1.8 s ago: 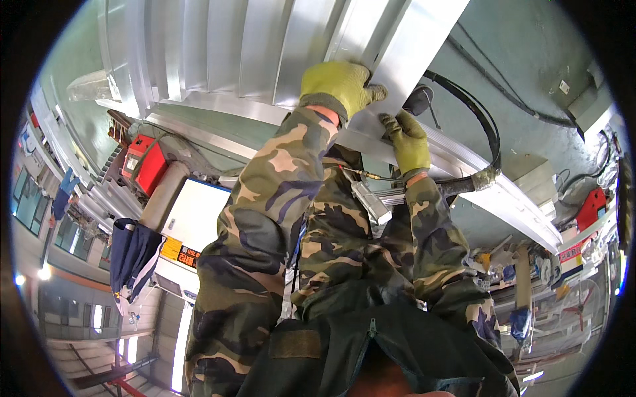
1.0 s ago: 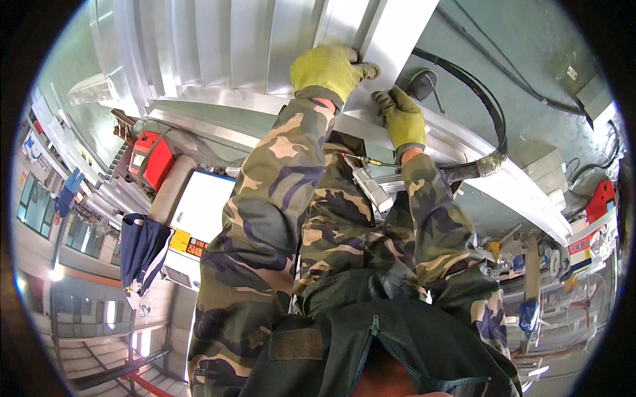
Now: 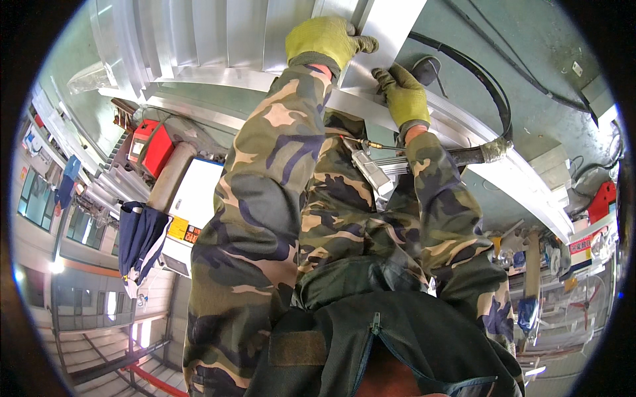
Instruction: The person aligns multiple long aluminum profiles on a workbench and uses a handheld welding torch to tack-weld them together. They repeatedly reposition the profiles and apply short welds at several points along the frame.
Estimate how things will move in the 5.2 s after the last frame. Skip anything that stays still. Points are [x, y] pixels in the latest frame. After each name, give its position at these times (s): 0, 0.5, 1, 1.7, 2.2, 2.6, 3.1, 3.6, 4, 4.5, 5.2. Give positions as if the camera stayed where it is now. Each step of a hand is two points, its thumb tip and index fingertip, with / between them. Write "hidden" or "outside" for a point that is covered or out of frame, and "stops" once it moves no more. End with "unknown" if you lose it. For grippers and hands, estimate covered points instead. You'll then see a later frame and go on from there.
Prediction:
handheld welding torch: [374, 173] [373, 172] [375, 173] [439, 128] [428, 112] [426, 107] [435, 106] [429, 106] [435, 109] [442, 112] [451, 149]
long aluminum profile: [388, 35] [393, 29] [399, 25] [390, 28] [386, 26] [387, 27] [387, 27] [387, 28] [384, 29] [381, 30] [380, 32]
left hand: [377, 47]/[347, 35] [377, 49]/[348, 37] [380, 50]/[349, 40] [372, 46]/[341, 34] [371, 51]/[338, 36] [370, 49]/[339, 34] [366, 52]/[336, 39] [363, 46]/[331, 36] stops
right hand: [374, 73]/[381, 68] [397, 176]/[381, 154] [393, 177]/[372, 151] [447, 145]/[439, 111] [436, 134]/[424, 99] [433, 129]/[422, 95] [431, 126]/[422, 94] [435, 128]/[426, 93] [439, 130]/[430, 97] [445, 133]/[436, 100] [457, 165]/[450, 129]

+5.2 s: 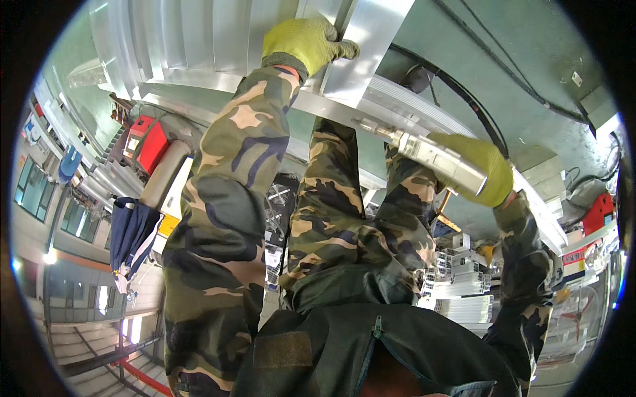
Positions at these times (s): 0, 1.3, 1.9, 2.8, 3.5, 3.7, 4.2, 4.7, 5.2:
handheld welding torch: [437, 161] [377, 175] [371, 184] stops
long aluminum profile: hidden outside hidden hidden hidden hidden hidden outside [468, 18]
left hand: [359, 52]/[327, 41] [185, 44]/[145, 43] [294, 83]/[266, 56] [399, 117]/[382, 82] [401, 119]/[383, 81] [403, 114]/[382, 77] [405, 111]/[382, 75] [405, 100]/[386, 79] [411, 91]/[388, 78]
right hand: [444, 177]/[438, 139] [402, 183]/[386, 162] [326, 13]/[334, 10] [452, 45]/[442, 40] [451, 49]/[441, 45] [453, 47]/[444, 42] [449, 44]/[443, 39] [452, 42]/[448, 40] [464, 34]/[460, 33]

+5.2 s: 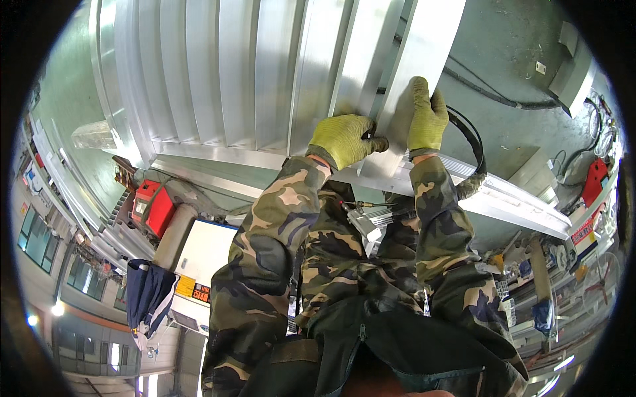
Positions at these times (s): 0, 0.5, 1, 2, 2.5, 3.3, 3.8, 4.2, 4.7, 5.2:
long aluminum profile: [422, 65] [420, 64] [414, 69] outside outside outside outside outside [432, 43] [424, 69]
left hand: [386, 145]/[366, 136] [383, 139]/[365, 131] [381, 138]/[364, 131] [377, 146]/[355, 140] [378, 155]/[364, 142] [381, 161]/[363, 147] [380, 161]/[365, 147] [383, 161]/[365, 146] [391, 153]/[368, 140] [388, 148]/[373, 139]
right hand: [421, 81]/[418, 79] [407, 118]/[407, 109] [385, 156]/[385, 148] [381, 160]/[380, 151] [389, 140]/[384, 135] [391, 139]/[382, 136] [392, 139]/[384, 135] [394, 139]/[385, 135] [406, 137]/[396, 142] [392, 161]/[393, 155]

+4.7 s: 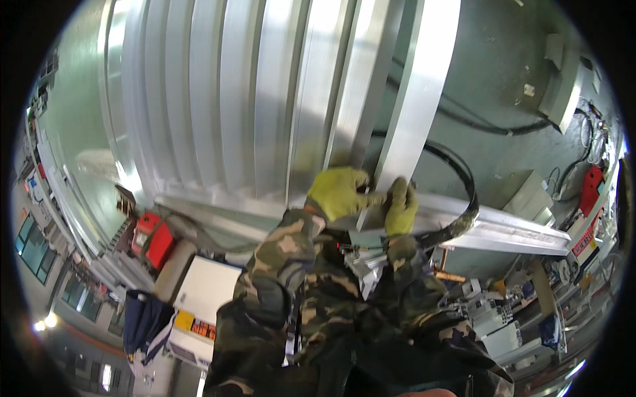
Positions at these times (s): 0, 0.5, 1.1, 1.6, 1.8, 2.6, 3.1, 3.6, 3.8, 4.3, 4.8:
long aluminum profile: [422, 84] [416, 112] [397, 133] [397, 134] [397, 135] [393, 139] [393, 138] [391, 139] [391, 140] [389, 141] [385, 143]
left hand: [386, 199]/[364, 186] [382, 193]/[369, 185] [379, 183]/[360, 171] [375, 179]/[359, 169] [375, 179]/[358, 170] [376, 174]/[357, 166] [377, 174]/[357, 166] [379, 172]/[353, 164] stops
right hand: [400, 181]/[391, 185] [388, 205]/[388, 198] [378, 196]/[382, 190] [372, 195]/[379, 188] [371, 195]/[378, 188] [374, 188]/[373, 184] [376, 186]/[375, 188] [377, 185]/[374, 182] [376, 187]/[373, 182] [375, 186]/[373, 179] [385, 255]/[372, 234]

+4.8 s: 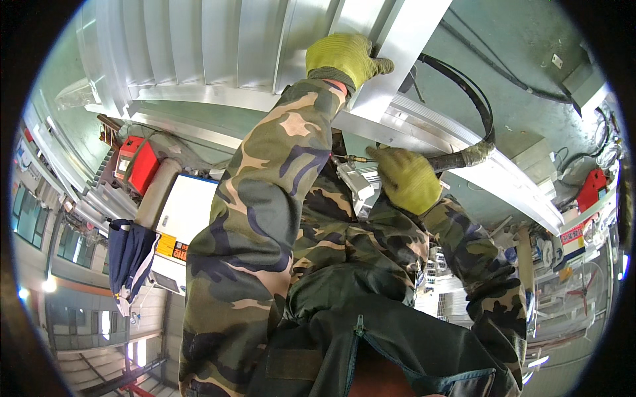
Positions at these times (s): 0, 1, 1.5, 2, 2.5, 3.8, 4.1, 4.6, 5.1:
handheld welding torch: [357, 182] [360, 184] [427, 163] [435, 132] [435, 131] [438, 129] [441, 130] [445, 133] [449, 136]
long aluminum profile: [405, 44] [405, 45] [401, 45] [404, 46] [405, 46] [417, 42] [417, 43] [422, 46] [418, 55]
left hand: [394, 70]/[363, 57] [390, 66]/[364, 55] [384, 66]/[356, 56] [386, 69]/[350, 56] [383, 67]/[348, 54] [383, 63]/[348, 57] [382, 65]/[347, 59] [382, 65]/[350, 61] [373, 66]/[338, 61]
right hand: [388, 170]/[377, 142] [379, 189]/[358, 166] [435, 175]/[422, 140] [443, 152]/[433, 118] [440, 148]/[431, 117] [445, 149]/[435, 117] [446, 149]/[435, 119] [451, 151]/[439, 121] [457, 151]/[447, 121]

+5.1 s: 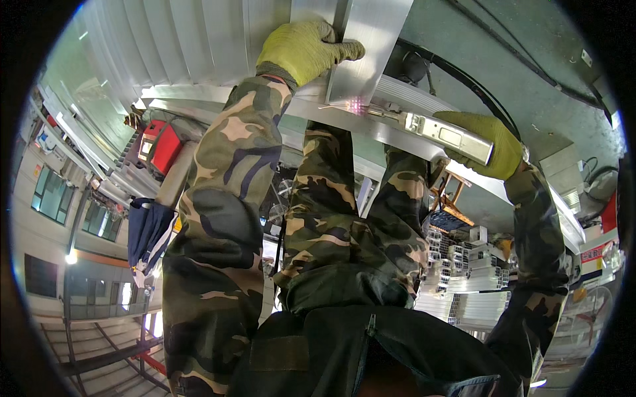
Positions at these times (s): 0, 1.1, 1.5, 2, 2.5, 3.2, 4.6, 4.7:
handheld welding torch: [446, 137] hidden hidden hidden hidden [464, 146] stops
left hand: [362, 53]/[327, 49] [377, 137]/[370, 106] [418, 160]/[414, 119] [364, 153]/[355, 136] [456, 184]/[448, 165] [326, 227]/[328, 219] [282, 178]/[272, 165] [254, 164]/[234, 149]
right hand: [456, 155]/[446, 118] [583, 328]/[601, 296] unknown

